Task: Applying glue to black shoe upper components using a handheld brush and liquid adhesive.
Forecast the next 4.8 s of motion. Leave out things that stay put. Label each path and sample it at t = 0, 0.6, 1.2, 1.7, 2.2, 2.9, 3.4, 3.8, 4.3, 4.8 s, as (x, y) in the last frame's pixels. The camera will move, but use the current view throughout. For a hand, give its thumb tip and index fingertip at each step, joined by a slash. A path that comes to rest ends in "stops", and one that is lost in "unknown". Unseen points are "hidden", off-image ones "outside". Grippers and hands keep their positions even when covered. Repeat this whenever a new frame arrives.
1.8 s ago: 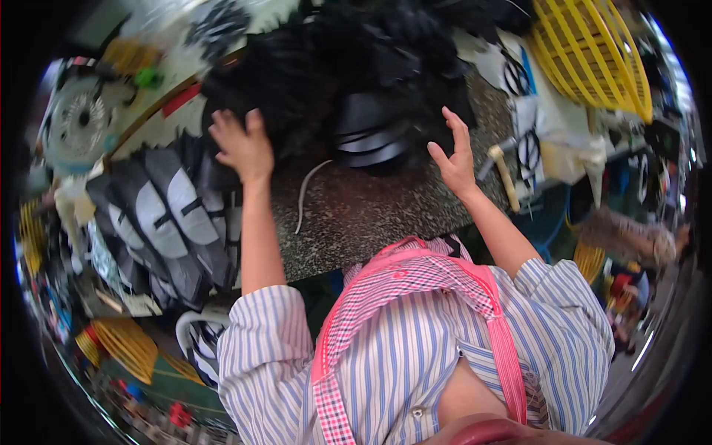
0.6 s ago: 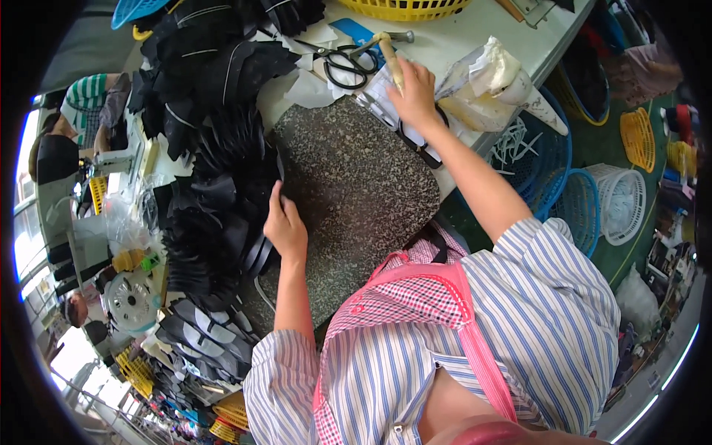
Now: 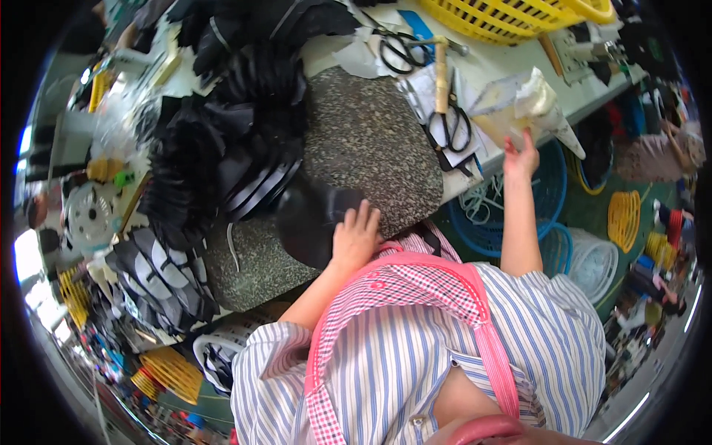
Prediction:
translucent glue pot: (512, 111) (363, 81) (342, 60) (352, 55) (344, 67) (346, 78) (346, 74) (346, 66) (351, 70) (356, 49)
white cone-shaped cap: (560, 127) (371, 71) (343, 79) (337, 63) outside (321, 16) (329, 10) stops
large yellow plastic basket: (512, 16) (512, 16) (512, 16) (512, 16) (512, 16) (512, 16) (512, 16) outside outside outside
left hand: (374, 239)/(373, 211) (339, 146)/(338, 137) (314, 71)/(315, 47) (340, 57)/(357, 28) (356, 65)/(342, 10) (356, 59)/(289, 24) (345, 63)/(307, 24) (343, 62)/(304, 25) (351, 69)/(311, 27) (364, 50)/(319, 10)
right hand: (528, 128)/(526, 133) (395, 68)/(385, 38) (364, 66)/(355, 33) (318, 73)/(333, 67) outside outside outside outside (585, 4)/outside (346, 106)/(349, 62)

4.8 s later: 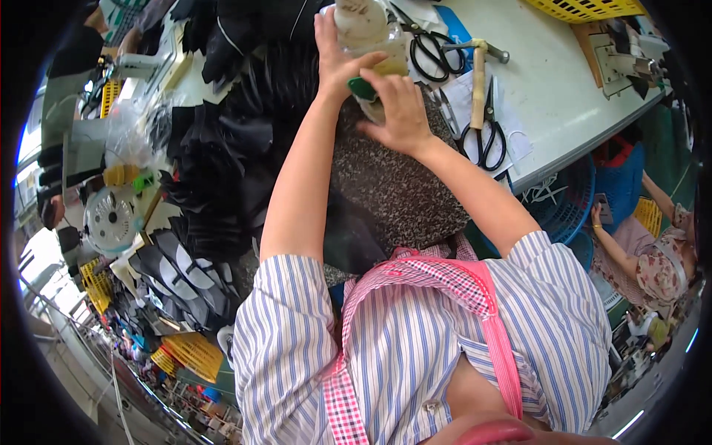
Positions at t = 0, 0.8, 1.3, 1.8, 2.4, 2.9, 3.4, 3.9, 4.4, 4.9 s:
translucent glue pot: (376, 56) (363, 160) stops
green glue brush: (363, 89) (401, 111) (410, 80) (418, 88) (377, 177) (384, 186) (374, 176) (420, 193) (404, 184) (428, 207)
black shoe upper piece: (354, 236) (354, 236) (354, 236) (340, 243) (371, 218) (368, 219) (370, 219) (368, 219) (371, 215) (364, 222)
left hand: (386, 57)/(329, 10) (334, 85)/(266, 61) (331, 244)/(338, 233) (357, 217)/(347, 218) (358, 185)/(368, 182) (358, 188)/(367, 183) (356, 189)/(365, 184) (354, 189)/(362, 185) (354, 188)/(362, 184) (351, 195)/(358, 191)
right hand: (366, 123)/(369, 76) (413, 104)/(400, 92) (412, 68)/(405, 64) (419, 78)/(408, 74) (381, 172)/(371, 170) (376, 169)/(372, 166) (373, 169)/(367, 169) (414, 183)/(411, 183) (405, 180)/(400, 182) (419, 190)/(415, 191)

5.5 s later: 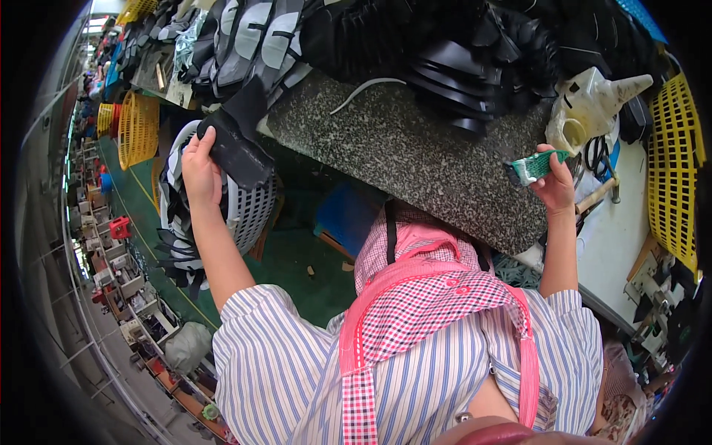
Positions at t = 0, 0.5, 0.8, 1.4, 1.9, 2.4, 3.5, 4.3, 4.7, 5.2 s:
green glue brush: (536, 166) (572, 168) (590, 159) (588, 140) stops
thin white strip: (365, 86) (365, 86) (370, 78) (410, 162) (516, 289) hidden hidden hidden hidden hidden
black shoe upper piece: (236, 139) (301, 124) (293, 121) (293, 121) (297, 134) (314, 117) stops
stack of black shoe uppers: (350, 36) (350, 36) (350, 36) (350, 36) (350, 36) (350, 36) (350, 36) (350, 22) (370, 2) (442, 98)
left hand: (218, 127)/(226, 120) (339, 89)/(329, 77) (356, 91)/(354, 89) (385, 154)/(388, 141) (281, 117)/(284, 111) (281, 85)/(278, 77) (333, 12)/outside (373, 37)/(333, 4) (360, 17)/(346, 3) (463, 124)/(452, 80)
right hand: (556, 155)/(541, 146) (585, 169)/(578, 156) (595, 158)/(597, 151) (434, 177)/(437, 167) (505, 295)/(498, 295) (496, 293)/(506, 301) (477, 281)/(487, 281) (441, 167)/(455, 151) (364, 37)/(386, 20) (469, 141)/(483, 130)

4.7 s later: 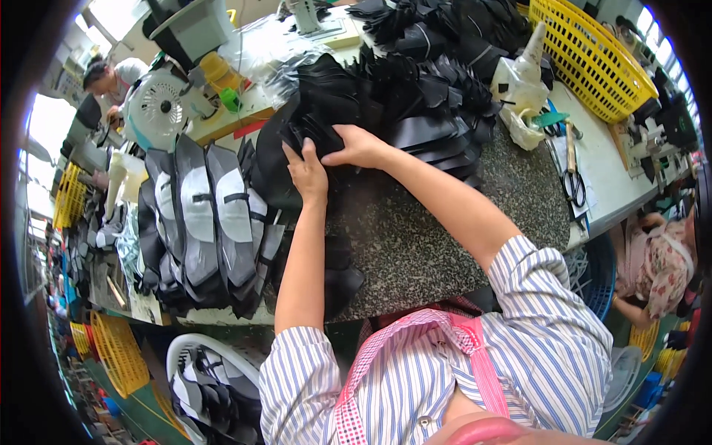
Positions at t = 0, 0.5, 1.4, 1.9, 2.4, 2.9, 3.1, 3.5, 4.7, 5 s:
green glue brush: (550, 119) (550, 119) (564, 124) (531, 161) (530, 206) (551, 194) (554, 196) (541, 194) (531, 223) (526, 240)
stack of black shoe uppers: (311, 122) (435, 175) (451, 209) (458, 215) (453, 215) (461, 221) (460, 223) (460, 223) (465, 217) (468, 218)
black shoe upper piece: hidden hidden (461, 202) (463, 208) (460, 209) (463, 214) (348, 208) (271, 278) (322, 282) (322, 282)
left hand: (314, 140)/(287, 134) (475, 182)/(439, 151) (453, 189)/(450, 188) (469, 191)/(467, 203) (469, 192)/(460, 209) (452, 186)/(450, 199) (277, 194)/(282, 180) (267, 255)/(266, 257) (472, 218)/(466, 194) (475, 217)/(469, 193)
right hand: (327, 160)/(334, 135) (486, 193)/(485, 176) (562, 124)/(561, 126) (521, 169)/(521, 163) (528, 207)/(525, 203) (563, 185)/(555, 178) (571, 186)/(565, 175) (560, 181)/(557, 174) (526, 215)/(522, 210) (524, 232)/(521, 228)

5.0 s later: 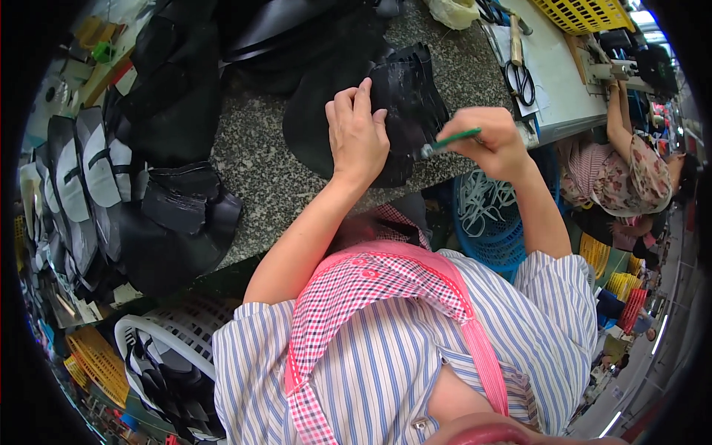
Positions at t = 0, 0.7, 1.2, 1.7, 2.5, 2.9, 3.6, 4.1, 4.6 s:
green glue brush: (451, 140) (458, 153) (450, 146) (480, 117) (465, 120) (460, 109) (402, 99) (457, 77) (457, 79)
stack of black shoe uppers: (373, 113) (367, 114) (373, 107) (364, 104) (364, 104) (360, 95) (344, 108) (337, 117) (336, 114)
black shoe upper piece: (356, 116) (350, 116) (359, 110) (93, 307) (179, 212) hidden hidden hidden hidden
black shoe upper piece: hidden hidden hidden (352, 108) (352, 108) (343, 95) (329, 104) (319, 117) (322, 111)
left hand: (380, 111)/(368, 80) (377, 103)/(360, 76) (374, 89)/(364, 79) unknown
right hand: (451, 129)/(445, 122) (458, 155)/(457, 149) (466, 146)/(464, 142) (498, 114)/(492, 101) (463, 120)/(458, 116) (470, 99)/(463, 91) (417, 81)/(404, 76) (471, 69)/(459, 63) (471, 70)/(463, 68)

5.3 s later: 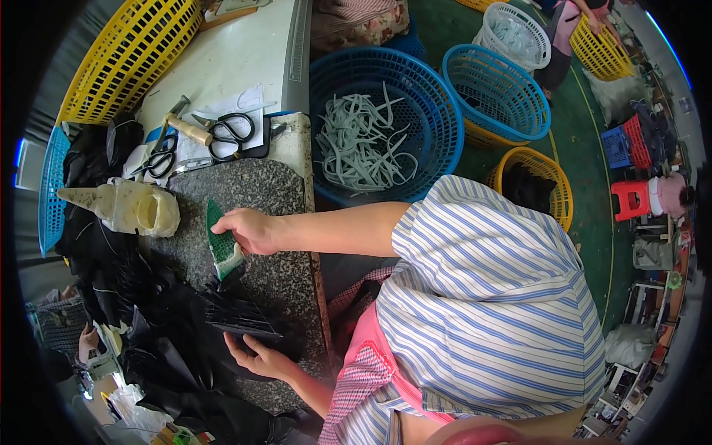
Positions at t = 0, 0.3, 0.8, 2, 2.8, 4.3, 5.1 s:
green glue brush: (222, 241) (228, 236) (225, 206) (191, 278) (184, 287) (212, 233) (198, 299)
stack of black shoe uppers: (245, 325) (246, 316) (256, 313) (258, 322) (255, 314) (256, 314) (265, 320)
black shoe upper piece: (243, 330) (244, 327) (252, 324) (244, 325) (241, 322) outside outside
left hand: (242, 339)/(226, 335) (242, 339)/(219, 336) (244, 326)/(235, 325) (224, 322)/(235, 321) (222, 316)/(233, 312) outside (254, 347)/(236, 345)
right hand: (214, 231)/(213, 234) (219, 223)/(218, 229) (224, 192)/(224, 193) (185, 277)/(184, 277) (191, 287)/(191, 285) (197, 222)/(193, 225) (198, 300)/(195, 298)

